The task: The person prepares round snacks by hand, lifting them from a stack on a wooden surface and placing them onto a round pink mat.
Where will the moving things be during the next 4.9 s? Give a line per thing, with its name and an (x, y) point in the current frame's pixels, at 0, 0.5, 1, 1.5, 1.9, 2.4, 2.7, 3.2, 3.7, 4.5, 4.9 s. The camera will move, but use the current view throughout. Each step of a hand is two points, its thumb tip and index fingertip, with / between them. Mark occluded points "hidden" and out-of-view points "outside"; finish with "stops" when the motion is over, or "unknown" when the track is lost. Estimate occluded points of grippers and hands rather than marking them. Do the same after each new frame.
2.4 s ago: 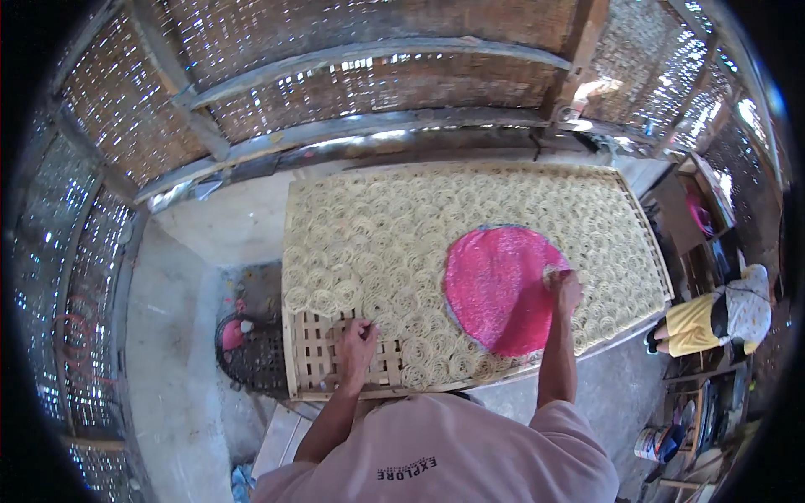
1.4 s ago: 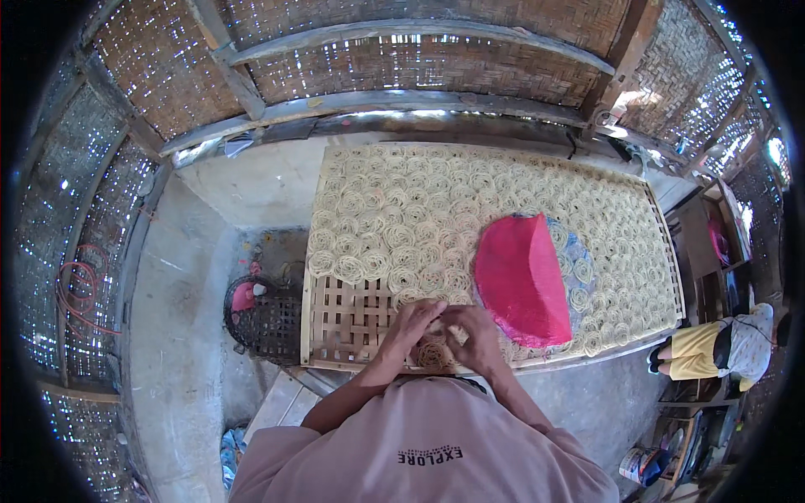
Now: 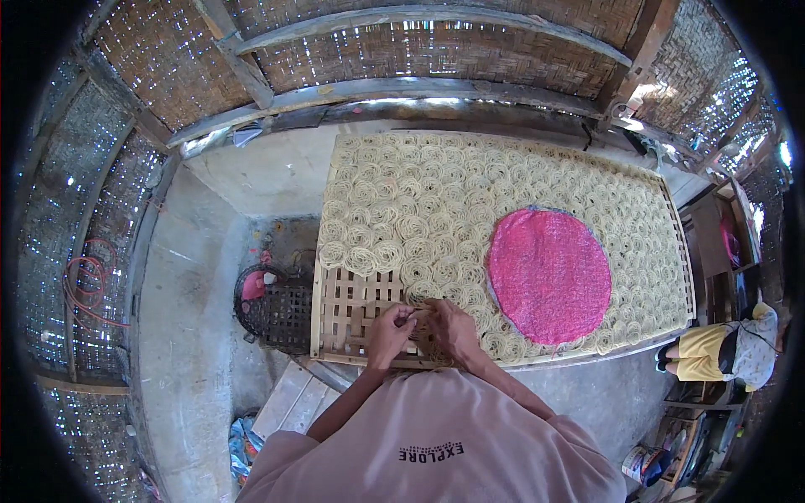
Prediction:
round pink mat: (548, 275) (555, 275) (555, 275) (556, 276) (557, 272) (556, 248) (556, 248) (575, 243) (620, 274) (624, 280) (624, 280)
woven bamboo tray of snacks: (501, 245) (501, 245) (501, 245) (513, 250) (513, 245) (522, 221) (526, 224) (524, 227) (516, 220) stops
round coiled snack: hidden hidden hidden hidden hidden hidden hidden (512, 231) (512, 231) (516, 235) (472, 229)
left hand: (412, 322)/(409, 312) (412, 313)/(405, 307) (404, 317)/(398, 306) (318, 320)/(313, 334) (309, 301)/(304, 314) (333, 245)/(324, 256) (326, 248)/(318, 256) (326, 246)/(313, 254) (334, 244)/(319, 233) (474, 240)/(476, 223) (469, 216)/(467, 237)
right hand: (433, 323)/(430, 305) (494, 287)/(503, 276) (499, 285)/(506, 279) (498, 289)/(505, 280) (502, 276)/(509, 269) (502, 249)/(512, 242) (494, 251)/(502, 246) (599, 234)/(593, 235) (645, 319)/(640, 323) (512, 232)/(516, 229) (481, 235)/(483, 232)

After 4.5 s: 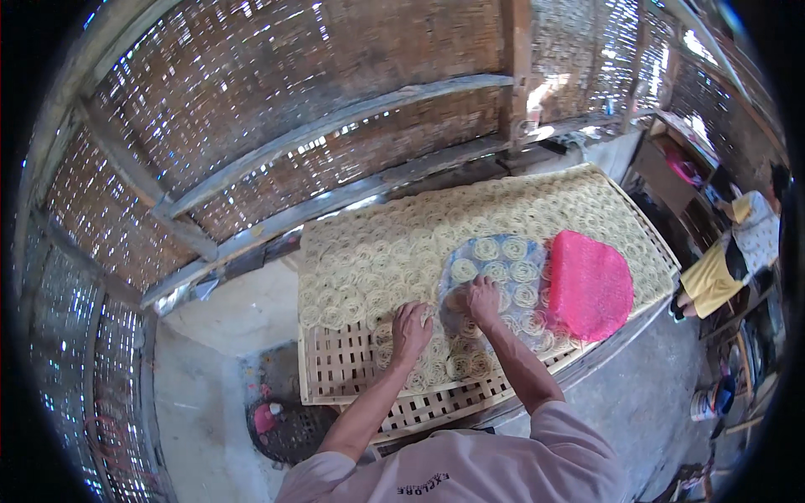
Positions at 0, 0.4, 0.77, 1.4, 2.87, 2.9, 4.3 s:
round coiled snack: (465, 299) (417, 316) (374, 328) hidden hidden hidden hidden
round coiled snack: (464, 270) (464, 270) (464, 270) (464, 270) (366, 343) stops
round coiled snack: (470, 325) (470, 325) (470, 325) (470, 325) (470, 325) (470, 325) (402, 368)
left hand: (429, 321)/(424, 306) (415, 303)/(423, 320) (369, 322)/(372, 323) (353, 334)/(343, 330) (365, 338)/(366, 335) (367, 339)/(367, 336) (399, 363)/(405, 365)
right hand: (465, 295)/(468, 290) (433, 315)/(434, 311) (382, 320)/(384, 307) (376, 309)/(380, 297) (370, 339)/(369, 330) (371, 338)/(369, 330) (414, 365)/(414, 356)

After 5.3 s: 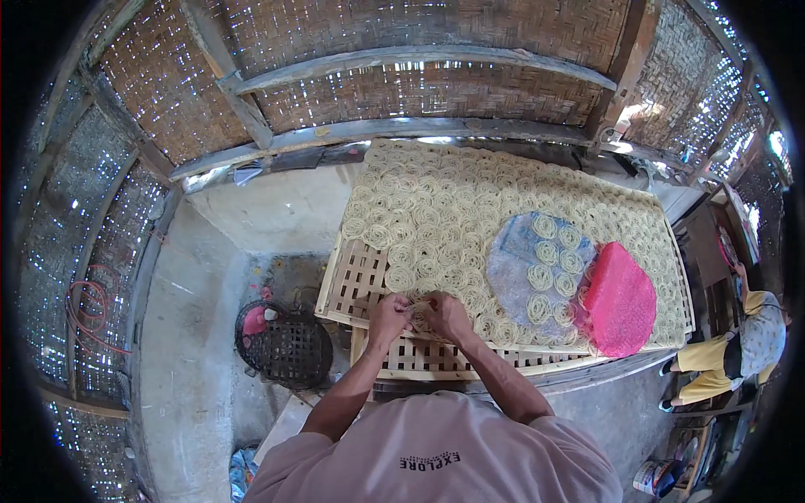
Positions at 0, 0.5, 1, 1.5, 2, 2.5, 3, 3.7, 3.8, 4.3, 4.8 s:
round coiled snack: (538, 309) (538, 309) (538, 310) (431, 326) (398, 302) (394, 301) hidden hidden hidden hidden hidden
round coiled snack: (541, 277) (541, 277) (541, 277) (541, 277) (541, 277) (541, 277) (540, 275) (392, 308) (392, 312) (399, 311) (392, 316)
left hand: (411, 314)/(405, 306) (399, 311)/(394, 301) (414, 314)/(409, 307) (427, 307)/(437, 317) (394, 300)/(391, 297) (383, 304)/(376, 294) (400, 294)/(393, 284) (385, 303)/(385, 303) (385, 306)/(383, 302) (387, 318)/(377, 309) (378, 310)/(372, 306)
right hand: (425, 307)/(426, 299) (538, 294)/(544, 283) (538, 302)/(544, 303) (445, 339)/(439, 330) (407, 301)/(409, 287) (461, 279)/(467, 271) (545, 273)/(548, 274) (408, 320)/(403, 313) (409, 320)/(404, 313) (421, 325)/(416, 318) (570, 293)/(578, 289)

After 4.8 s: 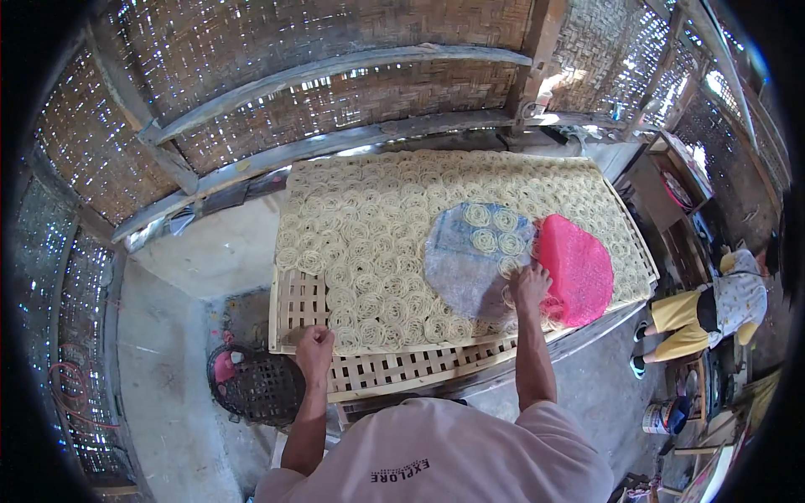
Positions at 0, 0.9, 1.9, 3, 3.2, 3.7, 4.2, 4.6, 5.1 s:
round coiled snack: (511, 268) (335, 304) (319, 287) hidden hidden hidden hidden hidden hidden
round coiled snack: (483, 240) (483, 240) (483, 240) (327, 291) (310, 287) (296, 276) stops
round coiled snack: (477, 215) (477, 215) (477, 215) (477, 215) (477, 215) (477, 215) (477, 215) (477, 215) (482, 244)
left hand: (329, 334)/(323, 331) (328, 304)/(323, 296) (303, 288)/(301, 283) (324, 279)/(324, 280) (314, 289)/(312, 286) (301, 279)/(301, 275) (295, 281)/(286, 276) (282, 302)/(278, 295) (306, 306)/(302, 298)
right hand: (519, 275)/(527, 269) (355, 309)/(344, 292) (375, 246)/(378, 233) (347, 295)/(341, 287) (325, 281)/(320, 271) (307, 276)/(300, 260) (300, 272)/(299, 262) (391, 236)/(393, 229) (485, 244)/(492, 237)

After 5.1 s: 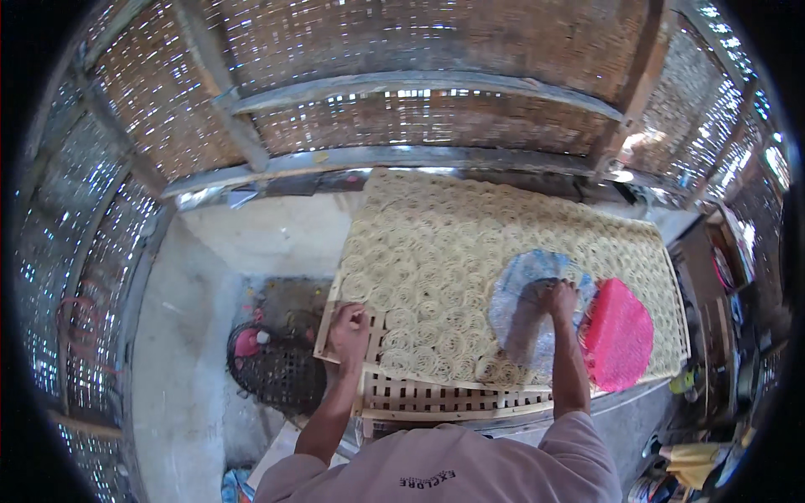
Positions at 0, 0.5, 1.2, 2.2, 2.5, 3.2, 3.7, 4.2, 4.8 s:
round coiled snack: (548, 296) (455, 308) (359, 324) hidden hidden hidden hidden hidden hidden
round coiled snack: (574, 275) (574, 275) (574, 275) (572, 281) (539, 261) (363, 332) (348, 310) hidden hidden
left hand: (362, 317)/(360, 309) (394, 323)/(398, 330) (370, 312)/(364, 306) (362, 318)/(358, 314) (364, 316)/(360, 311) (369, 337)/(368, 329) (348, 312)/(340, 307) (349, 334)/(344, 324) (370, 339)/(365, 330)
right hand: (544, 291)/(551, 285) (469, 300)/(475, 293) (394, 325)/(389, 321) (566, 280)/(576, 283) (530, 260)/(534, 257) (375, 332)/(370, 318) (360, 306)/(359, 291) (507, 294)/(513, 283) (571, 299)/(575, 292)

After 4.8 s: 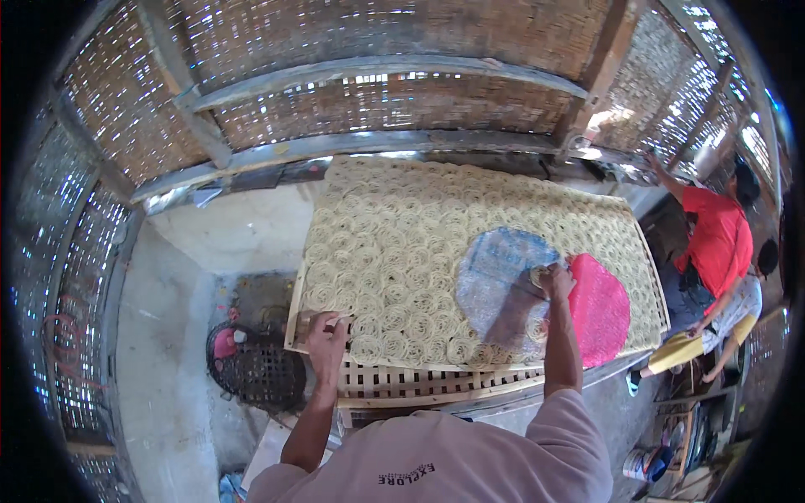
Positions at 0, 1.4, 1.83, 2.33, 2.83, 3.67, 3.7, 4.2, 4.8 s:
round coiled snack: hidden hidden hidden (529, 278) (336, 343) (336, 337) (336, 337) hidden hidden
left hand: (339, 327)/(334, 318) (328, 328)/(322, 316) (326, 329)/(322, 320) (331, 338)/(328, 329) (339, 351)/(333, 339) (326, 347)/(318, 337) (326, 346)/(318, 336) (335, 346)/(329, 335) (352, 348)/(353, 343)
right hand: (544, 278)/(547, 270) (496, 290)/(501, 281) (556, 287)/(561, 284) (538, 277)/(532, 275) (349, 350)/(347, 338) (531, 313)/(539, 303) (535, 316)/(542, 306) (521, 330)/(530, 327) (465, 318)/(473, 306)

